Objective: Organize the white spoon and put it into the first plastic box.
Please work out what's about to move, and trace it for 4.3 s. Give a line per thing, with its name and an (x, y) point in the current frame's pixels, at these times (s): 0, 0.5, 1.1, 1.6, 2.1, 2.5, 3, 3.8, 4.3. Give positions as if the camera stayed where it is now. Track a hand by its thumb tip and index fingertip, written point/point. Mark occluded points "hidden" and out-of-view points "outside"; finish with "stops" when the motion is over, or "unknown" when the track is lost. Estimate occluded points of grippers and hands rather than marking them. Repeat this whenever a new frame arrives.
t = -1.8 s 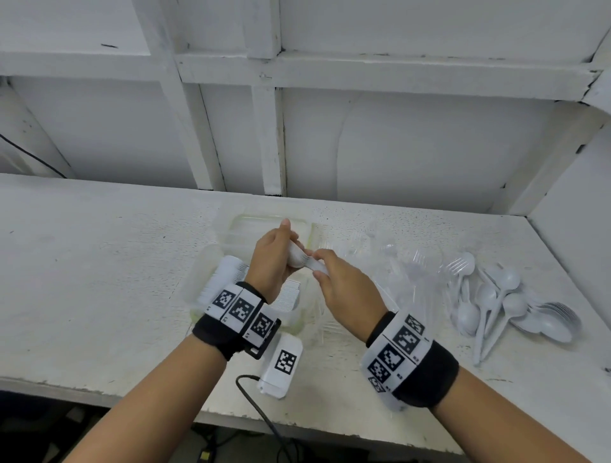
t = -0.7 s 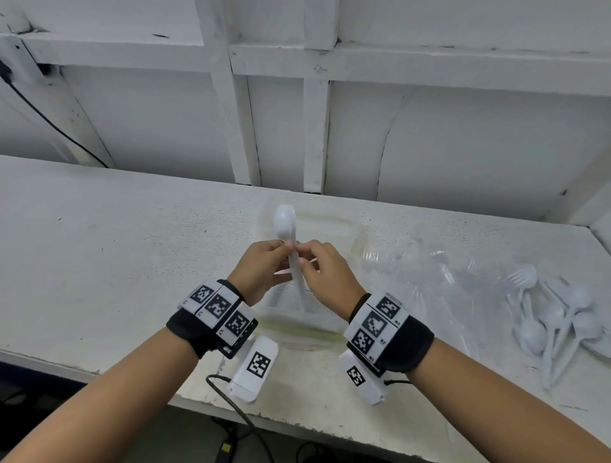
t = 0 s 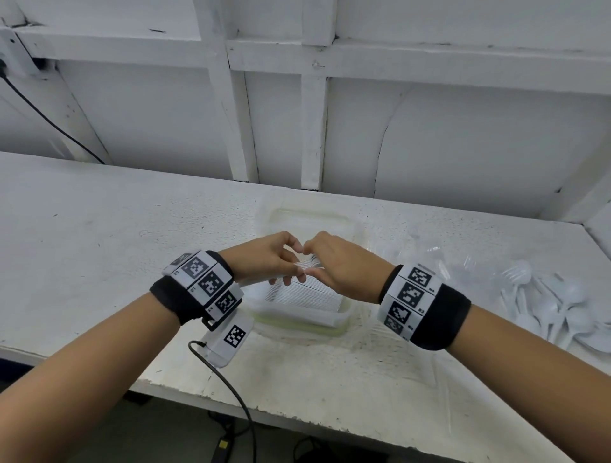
small stack of white spoons: (298, 266) (277, 287) (282, 304) (311, 300) stops
loose pile of white cutlery: (552, 305) (552, 305) (552, 305) (552, 305) (552, 305) (553, 314) (539, 315) (590, 309) (590, 309)
left hand: (302, 271)/(303, 256) (247, 245)/(244, 234) (246, 253)/(247, 246) (244, 248)/(239, 241) (459, 245)/(458, 243) (541, 333)/(549, 322) (522, 316)/(521, 310) (439, 268)/(431, 272) (420, 262)/(424, 258)
right hand: (304, 268)/(303, 250) (302, 287)/(302, 282) (300, 298)/(302, 300) (306, 274)/(320, 284) (478, 276)/(462, 279) (599, 317)/(601, 300) (547, 315)/(570, 318) (485, 275)/(484, 278) (494, 277)/(486, 269)

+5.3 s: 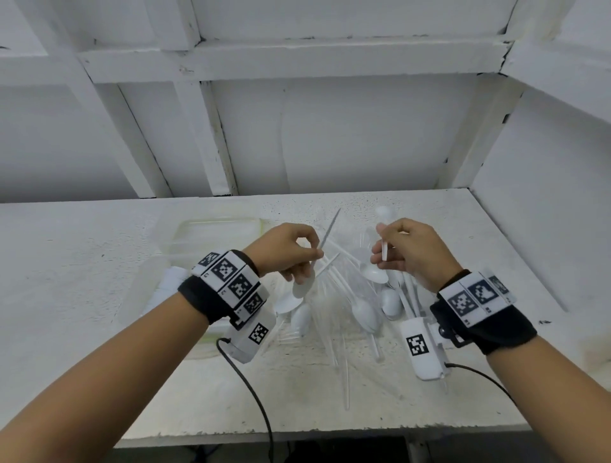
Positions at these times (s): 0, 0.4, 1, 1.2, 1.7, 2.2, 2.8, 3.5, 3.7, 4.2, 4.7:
thick stack of white spoons: (316, 252) (322, 269) (320, 245) (323, 258) (291, 239) (308, 253) (306, 250) (278, 229) (275, 225) (272, 234) (279, 259)
left hand: (323, 250)/(317, 253) (327, 268)/(327, 273) (319, 259)/(318, 262) (319, 271)/(316, 273) (297, 230)/(298, 246) (300, 264)/(309, 262) (301, 262)/(299, 270) (282, 228)/(282, 236) (284, 226)/(285, 232) (284, 231)/(294, 240) (290, 269)/(299, 284)
right hand: (379, 226)/(380, 236) (357, 273)/(347, 270) (372, 268)/(375, 268) (366, 259)/(364, 266) (354, 245)/(349, 251) (375, 273)/(368, 267) (349, 276)/(360, 283) (338, 238)/(337, 248) (343, 218)/(336, 233) (331, 245)/(321, 250) (314, 237)/(316, 250)

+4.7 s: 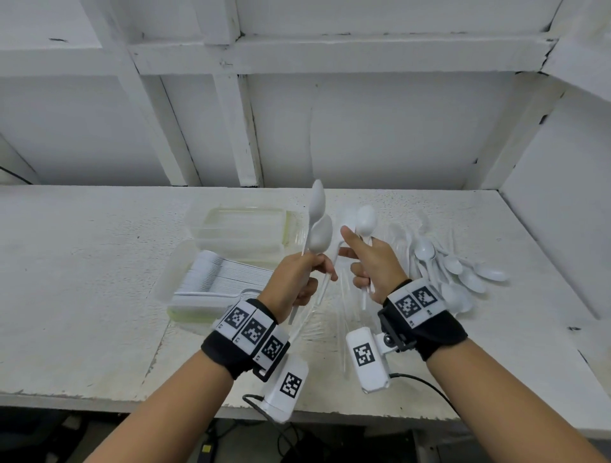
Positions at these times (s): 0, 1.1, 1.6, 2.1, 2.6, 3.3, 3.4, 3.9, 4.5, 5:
thick stack of white spoons: (309, 246) (316, 256) (338, 261) (338, 258) (333, 258) (323, 256) stops
left hand: (319, 257)/(328, 271) (315, 255)/(314, 267) (329, 265)/(334, 266) (332, 266)/(351, 270) (329, 260)/(347, 266) (319, 250)/(332, 254) (319, 253)/(333, 257) (322, 258)/(335, 265) (324, 261)/(327, 267) (329, 256)/(326, 258)
right hand: (344, 228)/(344, 241) (349, 231)/(350, 244) (338, 229)/(341, 238) (329, 232)/(335, 234) (325, 241)/(335, 238) (327, 249)/(322, 246) (327, 250)/(320, 251) (333, 249)/(328, 251) (337, 239)/(333, 239) (329, 237)/(321, 257)

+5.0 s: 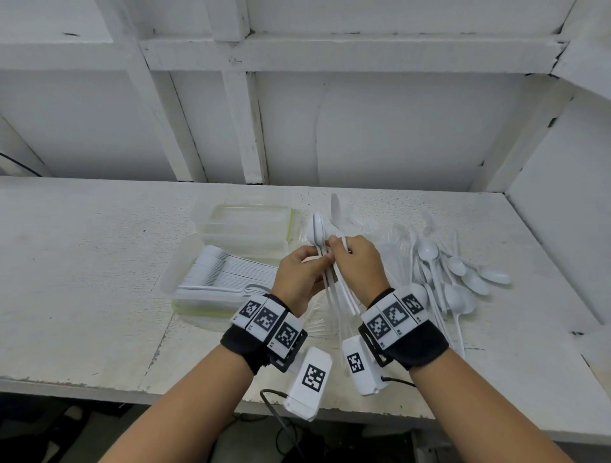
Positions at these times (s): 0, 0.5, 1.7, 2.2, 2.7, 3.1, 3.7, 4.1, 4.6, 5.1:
thick stack of white spoons: (326, 256) (323, 256) (321, 262) (323, 266) (307, 277) (286, 282) (261, 287) (247, 278) (219, 258) (215, 280)
left hand: (333, 254)/(330, 256) (329, 258)/(331, 260) (330, 260)/(335, 259) (324, 257)/(341, 263) (315, 257)/(327, 275) (294, 289)/(273, 299) (270, 298)/(268, 295) (259, 289)/(258, 274) (183, 241)/(181, 229) (167, 257)/(175, 247)
right hand: (333, 234)/(325, 254) (344, 237)/(341, 230) (325, 240)/(332, 234) (324, 229)/(316, 219) (319, 235)/(328, 223) (291, 288)/(289, 264) (271, 286)/(272, 284) (257, 284)/(257, 277) (245, 257)/(246, 253) (238, 274)/(242, 271)

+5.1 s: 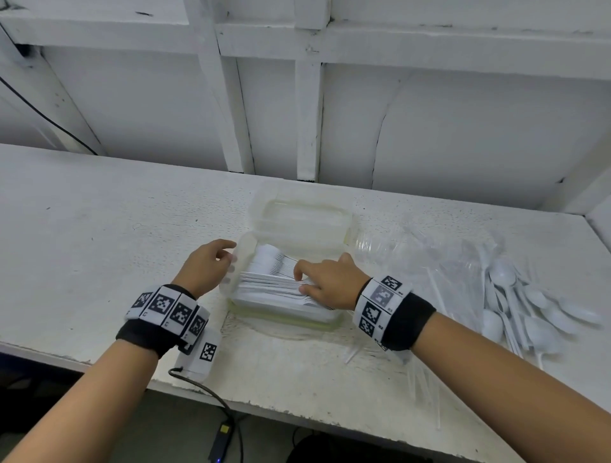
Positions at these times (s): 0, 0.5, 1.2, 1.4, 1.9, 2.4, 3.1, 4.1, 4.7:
few white plastic spoons: hidden hidden hidden hidden hidden hidden hidden (429, 325) (429, 274)
bunch of white plastic spoons: hidden hidden hidden hidden hidden hidden hidden (467, 335) (480, 313)
left hand: (228, 253)/(233, 243) (227, 254)/(234, 243) (228, 254)/(233, 243) (231, 249)/(235, 238) (415, 265)/(425, 261) (479, 328)/(487, 303) (443, 342)/(454, 320) (409, 308)/(421, 295) (421, 276)/(420, 279)
right hand: (300, 280)/(301, 276) (300, 282)/(301, 281) (299, 274)/(309, 283) (319, 253)/(313, 258) (482, 285)/(465, 288) (505, 331)/(491, 319) (484, 320)/(476, 290) (482, 323)/(462, 311) (493, 309)/(482, 312)

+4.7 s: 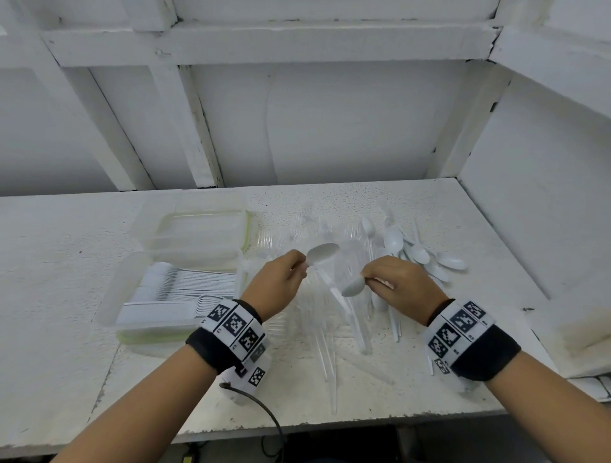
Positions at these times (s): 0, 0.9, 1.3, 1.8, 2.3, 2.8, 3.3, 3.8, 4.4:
few white plastic spoons: (313, 258) (294, 254) (288, 250) (353, 233) (373, 227) (331, 231) (384, 247) (386, 247) (353, 216)
bunch of white plastic spoons: (361, 284) (370, 235) (320, 261) (416, 239) (419, 256) (390, 270) (431, 248) (416, 250) (415, 245)
left hand: (305, 261)/(307, 265) (299, 258)/(293, 268) (288, 257)/(290, 264) (353, 238)/(348, 250) (368, 235)/(365, 242) (333, 239)/(339, 244) (377, 264)/(371, 264) (388, 262)/(372, 265) (355, 230)/(343, 235)
right hand: (365, 278)/(362, 282) (360, 247)/(365, 253) (328, 268)/(335, 270) (409, 242)/(406, 255) (414, 265)/(409, 273) (394, 283)/(402, 297) (425, 258)/(421, 275) (409, 256)/(402, 270) (395, 249)/(390, 255)

